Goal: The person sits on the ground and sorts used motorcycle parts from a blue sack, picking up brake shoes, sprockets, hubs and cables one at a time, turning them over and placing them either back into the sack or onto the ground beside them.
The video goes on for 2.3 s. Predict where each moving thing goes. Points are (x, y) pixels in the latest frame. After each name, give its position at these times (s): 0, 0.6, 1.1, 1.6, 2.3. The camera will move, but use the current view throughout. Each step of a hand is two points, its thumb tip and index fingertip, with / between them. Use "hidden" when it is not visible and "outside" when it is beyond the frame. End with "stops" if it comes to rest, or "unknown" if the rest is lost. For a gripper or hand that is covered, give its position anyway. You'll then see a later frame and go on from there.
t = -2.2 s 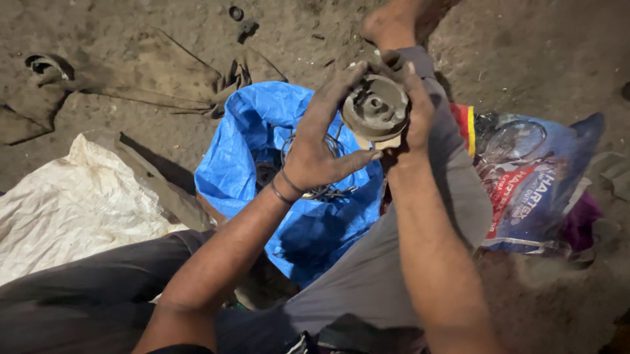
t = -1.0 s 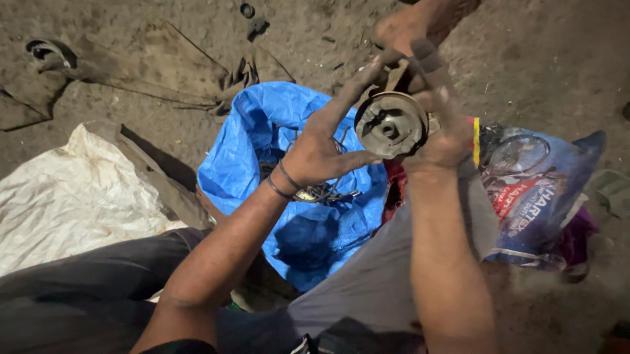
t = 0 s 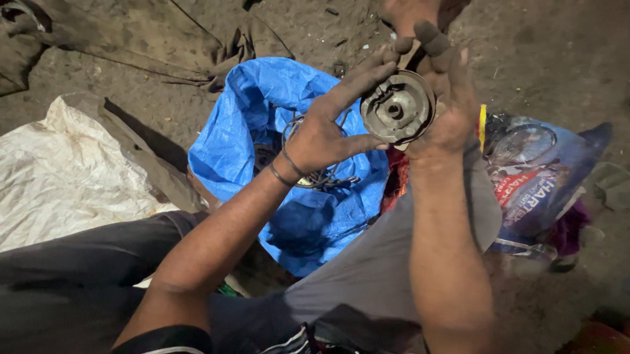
round metal brake drum: (397, 107) (391, 102) (384, 101) (295, 167) (292, 146)
left hand: (389, 148)/(387, 68) (389, 145)/(372, 56) (394, 148)/(375, 60) (310, 162)/(309, 147) outside
right hand: (466, 51)/(423, 31) (461, 55)/(425, 29) (445, 57)/(420, 34) (396, 59)/(396, 56) (374, 89)/(372, 81)

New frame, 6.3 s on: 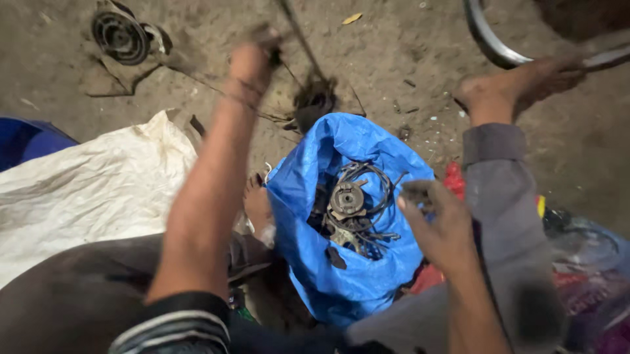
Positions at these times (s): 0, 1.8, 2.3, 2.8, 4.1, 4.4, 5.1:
black wiring harness bundle: hidden hidden hidden hidden hidden (298, 115) (381, 197)
right hand: (411, 198)/(417, 185) (347, 228)/(349, 201) (358, 239)/(360, 209) (365, 233)/(369, 208) (385, 197)/(392, 175) (400, 167)/(419, 139) (439, 155)/(419, 145)

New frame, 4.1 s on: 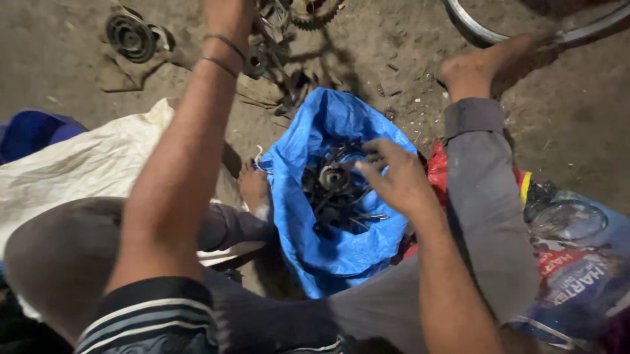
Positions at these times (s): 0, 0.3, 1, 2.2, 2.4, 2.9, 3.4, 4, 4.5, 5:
blue woven sack: (335, 192) (335, 192) (335, 192) (338, 200) (337, 198) (335, 196) (323, 204) (321, 195) (334, 196) (332, 193)
black wiring harness bundle: hidden (252, 68) (346, 155) (356, 158) (353, 157) (342, 163) (358, 167) (348, 163) (341, 169) (341, 169)
right hand: (358, 164)/(367, 145) (372, 134)/(389, 108) (403, 117)/(388, 112) (406, 120)/(411, 126) (415, 125)/(408, 133) (341, 155)/(350, 157) (351, 145)/(373, 110) (311, 191)/(302, 161) (317, 229)/(324, 220) (372, 165)/(382, 160)

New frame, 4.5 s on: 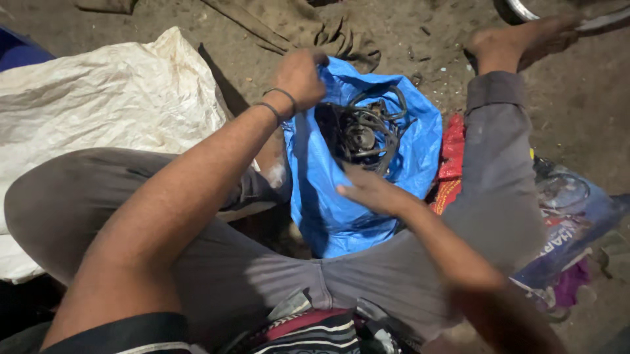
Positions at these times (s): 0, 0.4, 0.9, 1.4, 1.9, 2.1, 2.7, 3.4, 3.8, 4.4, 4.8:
toothed metal sprocket: hidden hidden hidden hidden (313, 4) (310, 1) (302, 44) stops
left hand: (316, 78)/(325, 65) (312, 94)/(319, 81) unknown
right hand: (345, 189)/(346, 181) (418, 126)/(424, 122) (402, 135)/(407, 129) (407, 125)/(413, 120) (401, 118)/(407, 114) (404, 114)/(409, 108) (437, 111)/(447, 93) (438, 103)/(444, 102) (437, 103)/(446, 98) (435, 102)/(442, 99) (433, 104)/(437, 93)

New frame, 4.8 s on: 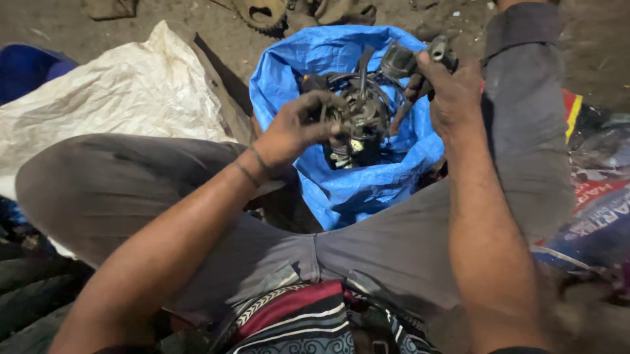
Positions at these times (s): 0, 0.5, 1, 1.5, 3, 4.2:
brake lever assembly with cable and switch: (413, 64) (406, 75) (381, 91) (372, 92) (390, 90) (421, 69)
left hand: (338, 123)/(343, 104) (327, 83)/(348, 82) (348, 106)/(358, 79) (344, 113)/(353, 79) (324, 101)/(346, 107) (326, 76)/(319, 55)
right hand: (423, 55)/(429, 41) (420, 52)/(414, 52) (392, 71)/(380, 83) (387, 75)/(383, 81) (399, 69)/(400, 63) (444, 46)/(436, 47)

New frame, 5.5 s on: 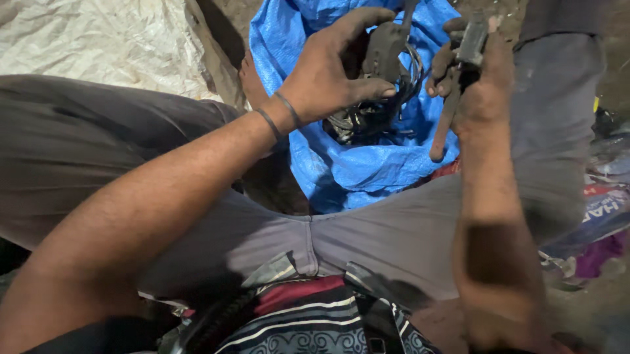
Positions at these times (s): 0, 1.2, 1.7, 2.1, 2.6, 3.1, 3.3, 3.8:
brake lever assembly with cable and switch: (467, 51) (465, 50) (470, 46) (445, 48) (396, 66) (389, 67) (384, 66) (372, 76)
left hand: (389, 93)/(388, 15) (349, 30)/(348, 24) (344, 67)/(349, 28) (327, 165)/(338, 154) (354, 105)/(359, 78) (369, 87)/(377, 44) (362, 88)/(370, 54) (334, 103)/(333, 94)
right hand: (500, 25)/(450, 32) (496, 28)/(471, 29) (513, 25)/(480, 25) (480, 32)/(478, 13) (428, 65)/(429, 37) (421, 77)/(416, 46) (410, 83)/(405, 57) (400, 79)/(413, 71)

